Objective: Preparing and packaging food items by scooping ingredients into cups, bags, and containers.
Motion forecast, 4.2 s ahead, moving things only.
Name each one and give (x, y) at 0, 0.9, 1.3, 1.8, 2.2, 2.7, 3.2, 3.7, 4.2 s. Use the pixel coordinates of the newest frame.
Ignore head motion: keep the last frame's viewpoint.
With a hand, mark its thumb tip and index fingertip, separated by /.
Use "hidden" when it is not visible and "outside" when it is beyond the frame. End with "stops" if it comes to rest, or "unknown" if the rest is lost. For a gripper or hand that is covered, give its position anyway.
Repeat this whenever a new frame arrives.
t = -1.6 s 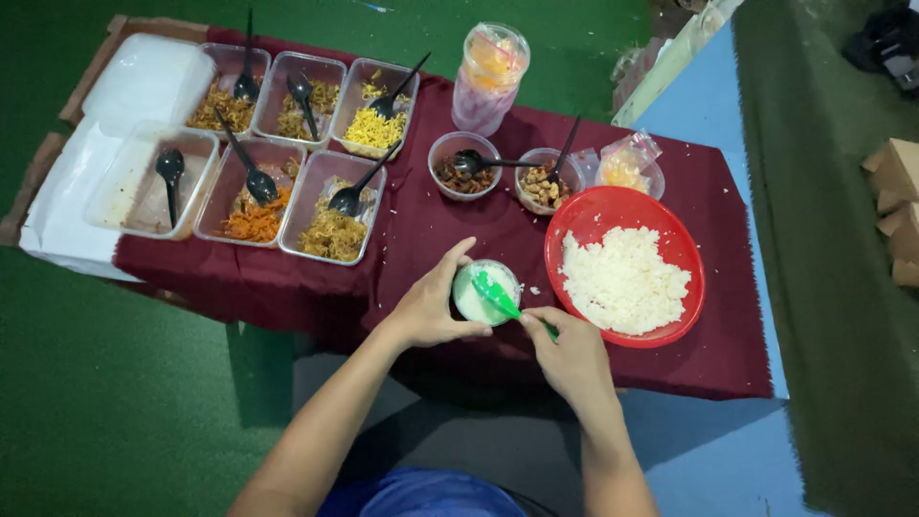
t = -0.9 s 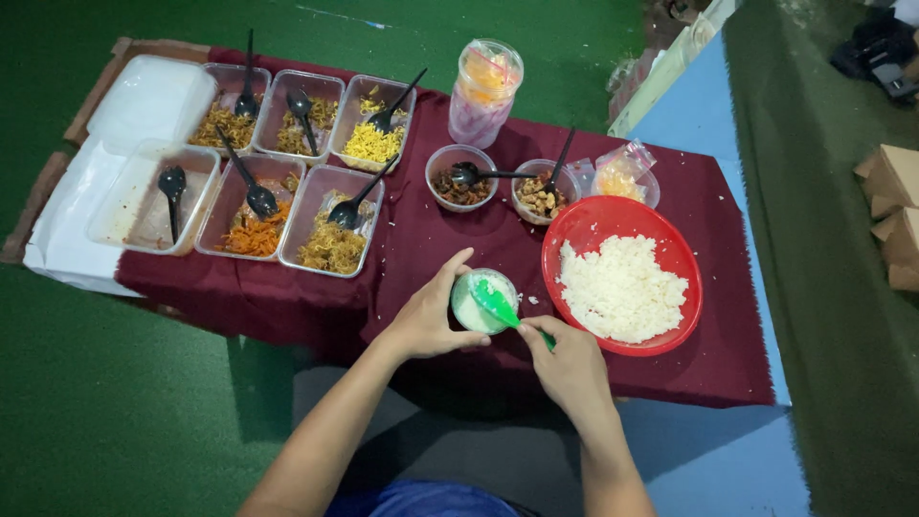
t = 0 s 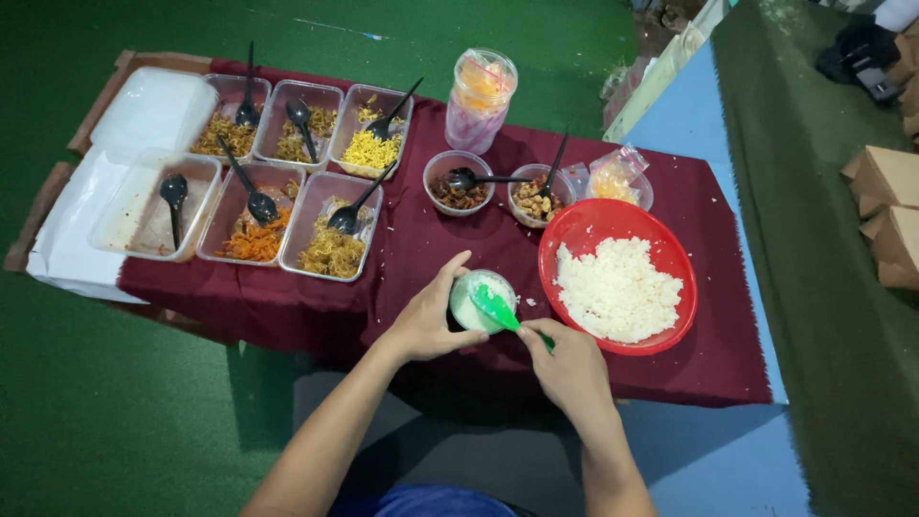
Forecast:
green plastic rice spoon: (500, 310) (495, 310) (494, 311) (495, 313) (493, 315) (498, 313) (492, 312) (496, 318) (624, 266)
right hand: (526, 329)/(518, 329) (520, 329)/(513, 327) (517, 331)/(512, 328) (520, 331)/(514, 330) (521, 332)/(515, 331) (520, 331)/(516, 330) (520, 324)/(510, 326) (520, 331)/(517, 331) (642, 298)/(644, 292)

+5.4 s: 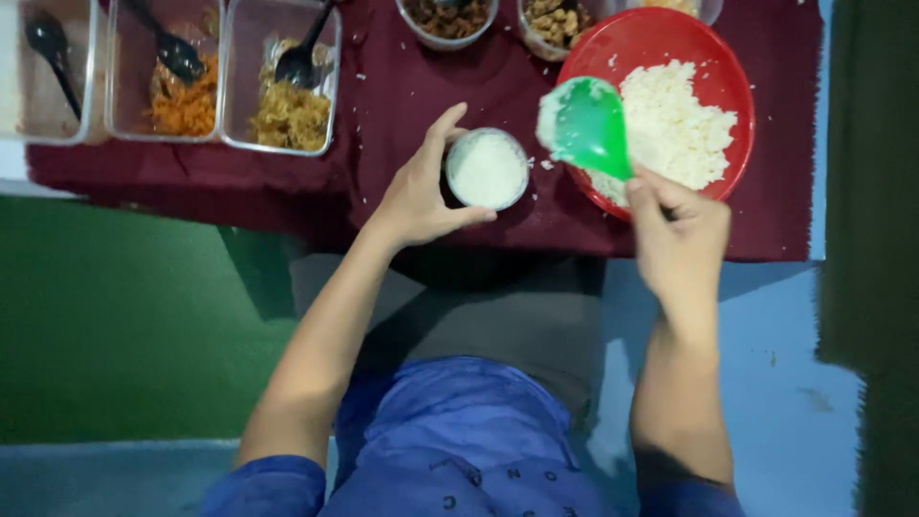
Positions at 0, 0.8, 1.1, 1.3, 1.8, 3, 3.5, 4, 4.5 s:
green plastic rice spoon: (596, 136) (508, 179) (505, 187) (513, 174) (498, 174) (519, 171) (521, 179) stops
left hand: (491, 220)/(459, 105) (492, 219)/(449, 102) (491, 224)/(449, 104) (491, 225)/(450, 104) (493, 224)/(451, 104) (479, 210)/(453, 99) (493, 226)/(463, 105) (486, 221)/(465, 102) (515, 217)/(471, 111)
right hand: (636, 183)/(629, 166) (553, 212)/(541, 204) (546, 216)/(542, 202) (553, 205)/(548, 188) (538, 200)/(534, 191) (545, 201)/(543, 200) (550, 205)/(545, 206) (551, 210)/(547, 204) (542, 208)/(539, 208)

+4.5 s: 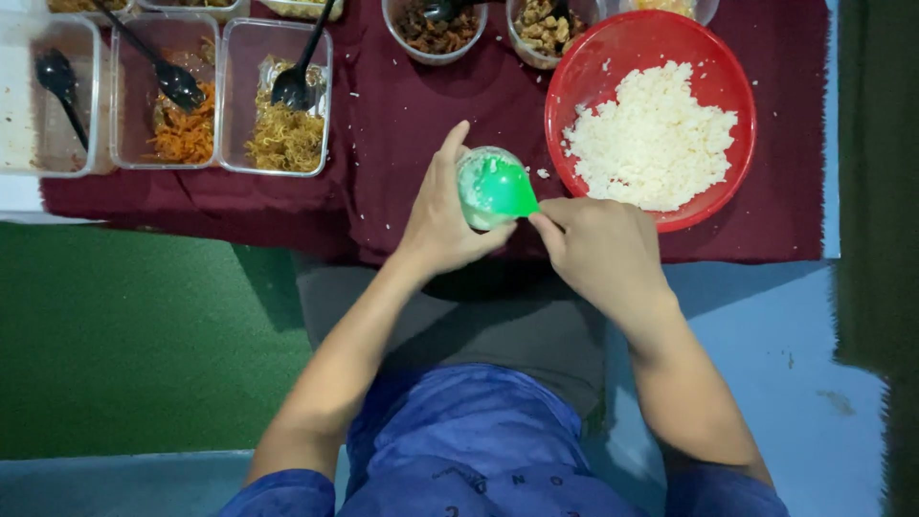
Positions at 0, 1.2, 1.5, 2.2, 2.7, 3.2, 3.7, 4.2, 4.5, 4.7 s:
left hand: (512, 227)/(462, 124) (473, 243)/(434, 127) (395, 189)/(390, 210) (402, 185)/(405, 202) (450, 205)/(431, 197) (507, 237)/(464, 146) (500, 240)/(462, 152) stops

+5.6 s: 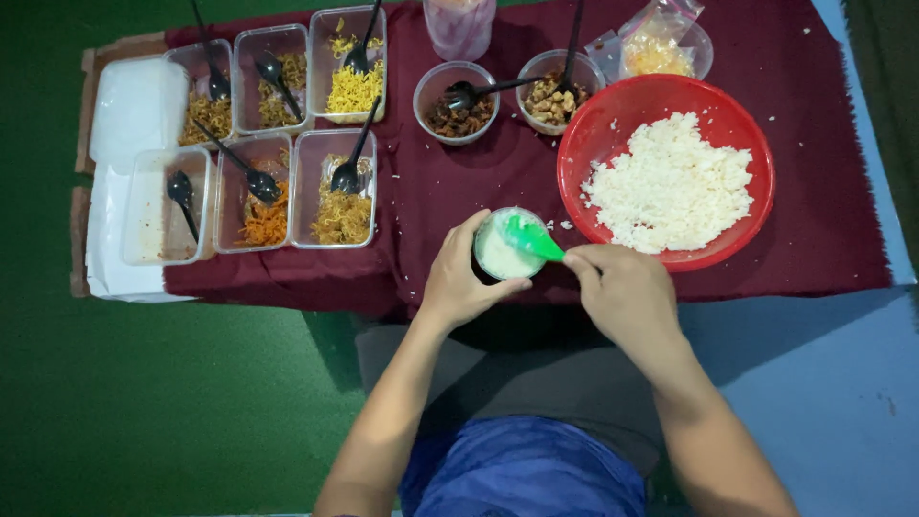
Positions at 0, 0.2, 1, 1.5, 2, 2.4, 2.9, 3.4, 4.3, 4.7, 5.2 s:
green plastic rice spoon: (537, 241) (525, 260) (527, 252) (525, 258) (525, 253) (527, 247) (529, 241) (528, 254) (529, 248) (526, 253) (529, 245)

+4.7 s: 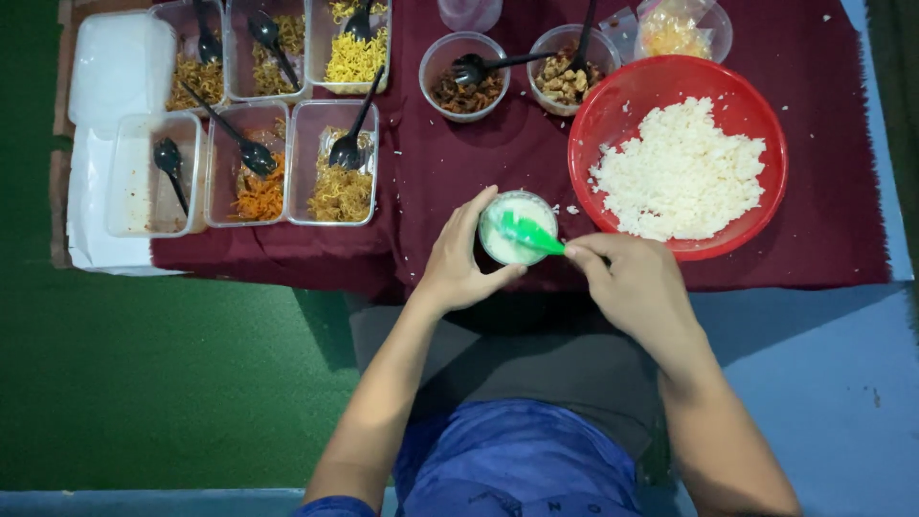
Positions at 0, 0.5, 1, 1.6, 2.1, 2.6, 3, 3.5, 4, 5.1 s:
right hand: (572, 249)/(563, 249) (571, 248)/(566, 249) (575, 242)/(566, 245) (569, 257)/(562, 259) (576, 243)/(567, 245) (566, 250)/(558, 252) (565, 248)/(561, 250) (553, 260)/(553, 259) (563, 244)/(558, 245) (560, 250)/(556, 251)

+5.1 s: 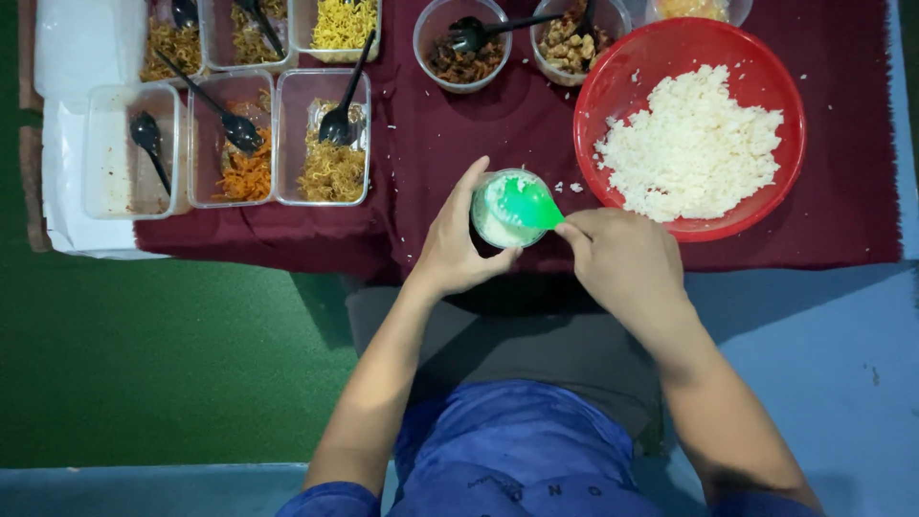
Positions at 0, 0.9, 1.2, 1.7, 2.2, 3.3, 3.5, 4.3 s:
green plastic rice spoon: (536, 208) (528, 222) (528, 219) (521, 228) (535, 208) (539, 208) (534, 222) (680, 158)
right hand: (567, 229)/(562, 230) (565, 236)/(560, 236) (563, 233)/(554, 235) (559, 237)/(552, 238) (573, 222)/(567, 226) (574, 222)/(567, 225) (574, 236)/(568, 238) (704, 200)/(708, 183)

